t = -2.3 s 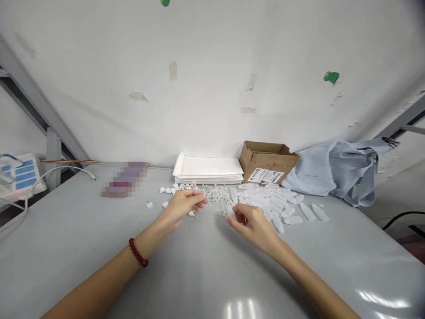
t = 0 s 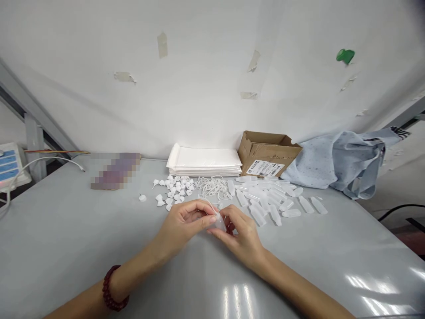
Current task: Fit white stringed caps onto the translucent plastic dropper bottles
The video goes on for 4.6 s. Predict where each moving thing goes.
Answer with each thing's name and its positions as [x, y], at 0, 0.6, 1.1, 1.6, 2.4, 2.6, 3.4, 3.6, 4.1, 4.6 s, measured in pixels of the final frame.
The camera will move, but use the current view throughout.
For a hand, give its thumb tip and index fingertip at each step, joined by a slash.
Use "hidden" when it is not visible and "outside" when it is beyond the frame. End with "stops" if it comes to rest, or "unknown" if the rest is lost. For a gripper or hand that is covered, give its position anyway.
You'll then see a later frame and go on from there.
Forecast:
translucent dropper bottle: [219, 223] [217, 224] [218, 216] [218, 213] [212, 227] [184, 220] [140, 243] [134, 237] [124, 239] [140, 233]
white stringed cap: [216, 214] [214, 215] [215, 210] [216, 208] [213, 212] [186, 204] [148, 226] [143, 221] [132, 224] [147, 219]
bunch of white round caps: [165, 201] [165, 201] [193, 209] [184, 193] hidden hidden hidden hidden hidden hidden
left hand: [216, 217]/[215, 218] [215, 219]/[209, 213] [195, 218]/[195, 219] [197, 213]/[203, 208] [210, 230]/[218, 211] [183, 233]/[190, 208] [135, 259]/[152, 226] [131, 250]/[147, 217] [118, 251]/[136, 220] [138, 243]/[152, 218]
right hand: [211, 227]/[216, 222] [206, 234]/[210, 218] [215, 223]/[214, 210] [215, 217]/[215, 209] [212, 218]/[212, 214] [218, 215]/[216, 210] [219, 216]/[216, 211] [193, 230]/[187, 219] [148, 197]/[150, 197] [157, 192]/[158, 192]

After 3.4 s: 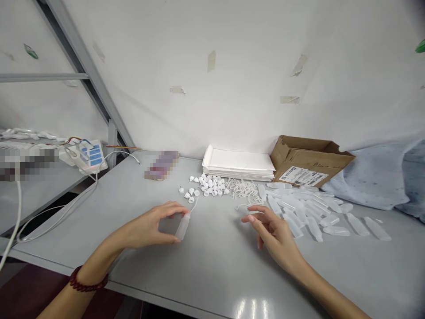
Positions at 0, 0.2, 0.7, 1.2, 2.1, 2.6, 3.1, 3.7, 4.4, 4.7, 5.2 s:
translucent dropper bottle: [183, 227] [179, 221] [170, 221] [182, 219] stops
translucent dropper bottle: hidden hidden hidden hidden [274, 205] [274, 205] [274, 203] [274, 201] [257, 219] [256, 222] [255, 224]
white stringed cap: [188, 214] [184, 209] [175, 210] [186, 208] stops
left hand: [179, 239]/[190, 215] [176, 231]/[187, 206] [166, 229]/[177, 207] [180, 226]/[190, 208] [190, 228]/[198, 197] unknown
right hand: [252, 216]/[248, 213] [227, 225]/[220, 214] [186, 190]/[186, 190] [193, 187]/[192, 187] [293, 193]/[284, 188] [286, 200]/[279, 198] [277, 203]/[274, 202] [275, 205]/[273, 198] [257, 227]/[254, 206] [257, 228]/[253, 209] [256, 223]/[253, 216]

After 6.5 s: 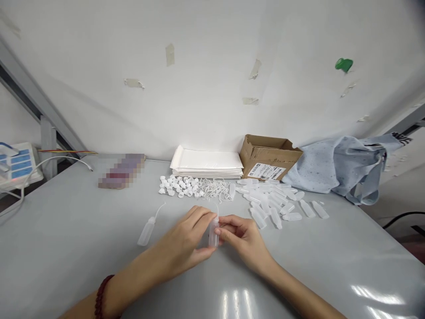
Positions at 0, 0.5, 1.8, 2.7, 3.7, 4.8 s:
translucent dropper bottle: [214, 233] [161, 232] [154, 234] stops
translucent dropper bottle: [232, 191] [232, 191] [232, 191] [237, 190] [246, 189] [219, 219]
white stringed cap: [216, 220] [165, 218] [158, 221] stops
white stringed cap: hidden hidden hidden hidden [226, 188] [209, 216]
left hand: [208, 241]/[220, 222] [156, 242]/[166, 224] [151, 242]/[163, 223] [223, 204]/[225, 206] [226, 186]/[224, 194] [210, 214]/[201, 224]
right hand: [214, 231]/[212, 226] [213, 229]/[208, 224] [225, 213]/[222, 214] [239, 196]/[233, 196] [243, 193]/[239, 186] [223, 224]/[212, 207]

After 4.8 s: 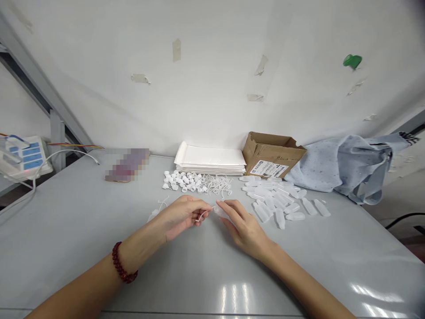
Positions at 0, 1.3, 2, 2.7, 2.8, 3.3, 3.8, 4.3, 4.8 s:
translucent dropper bottle: [222, 213] [225, 216] [222, 216] [212, 231] [205, 234] [199, 244] [189, 238] [164, 226] [162, 224]
white stringed cap: [212, 209] [225, 205] [222, 205] [212, 216] [207, 219] [205, 229] [196, 224] [173, 215] [171, 214]
left hand: [213, 208]/[204, 216] [225, 224]/[232, 210] [220, 224]/[228, 207] [205, 237]/[216, 221] [200, 240]/[212, 221] [193, 248]/[207, 230] [185, 244]/[197, 227] [163, 237]/[176, 217] [159, 235]/[173, 217]
right hand: [226, 218]/[215, 201] [220, 216]/[224, 209] [218, 219]/[224, 213] [221, 215]/[216, 225] [217, 218]/[211, 226] [208, 227]/[204, 234] [200, 224]/[198, 231] [181, 217]/[178, 224] [178, 215]/[174, 220]

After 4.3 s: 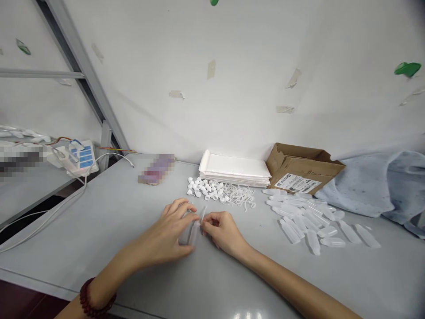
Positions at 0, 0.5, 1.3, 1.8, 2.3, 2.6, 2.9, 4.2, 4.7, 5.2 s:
translucent dropper bottle: [288, 232] [288, 232] [288, 232] [288, 232] [282, 231] [269, 220] [256, 225] [249, 240] [253, 240] [257, 242]
white stringed cap: hidden hidden hidden hidden hidden [258, 216] [239, 220] [239, 236] [248, 227] [254, 227]
left hand: [188, 243]/[200, 225] [184, 241]/[197, 224] [197, 227]/[207, 212] [239, 212]/[242, 214] [248, 204]/[250, 206] [254, 212]/[257, 220] [239, 219]/[240, 223] [240, 235]/[229, 240] [243, 221]/[243, 228] [248, 244]/[256, 224]
right hand: [205, 225]/[202, 233] [202, 222]/[198, 228] [228, 218]/[225, 225] [289, 211]/[288, 211] [290, 234]/[282, 230] [269, 224]/[268, 222] [252, 227]/[251, 221] [249, 246]/[237, 231] [252, 235]/[242, 226] [259, 230]/[245, 229]

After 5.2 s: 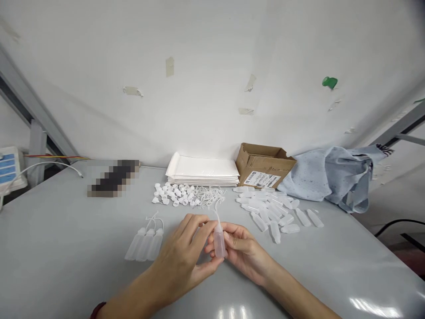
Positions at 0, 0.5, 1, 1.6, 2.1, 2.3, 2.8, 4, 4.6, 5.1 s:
translucent dropper bottle: [220, 245] [206, 247] [171, 240] [165, 246] stops
translucent dropper bottle: hidden hidden [257, 221] [257, 221] [257, 221] [257, 221] [257, 221] [255, 221] [240, 218] [228, 225]
white stringed cap: [218, 229] [208, 231] [176, 225] [170, 231] [169, 230] [168, 229] [168, 231] hidden hidden hidden
left hand: [213, 248]/[220, 226] [200, 249]/[210, 237] [166, 247]/[175, 232] [156, 252]/[166, 241] [152, 253]/[168, 239] [155, 255]/[171, 234] [157, 208]/[165, 208] [210, 200]/[207, 206] [197, 194]/[197, 204] [200, 191]/[201, 197]
right hand: [221, 232]/[209, 233] [211, 233]/[202, 238] [188, 213]/[186, 213] [178, 234]/[175, 234] [174, 243]/[173, 237] [175, 243]/[173, 236] [196, 229]/[187, 234] [258, 225]/[249, 217] [242, 221]/[236, 213] [229, 228]/[223, 220]

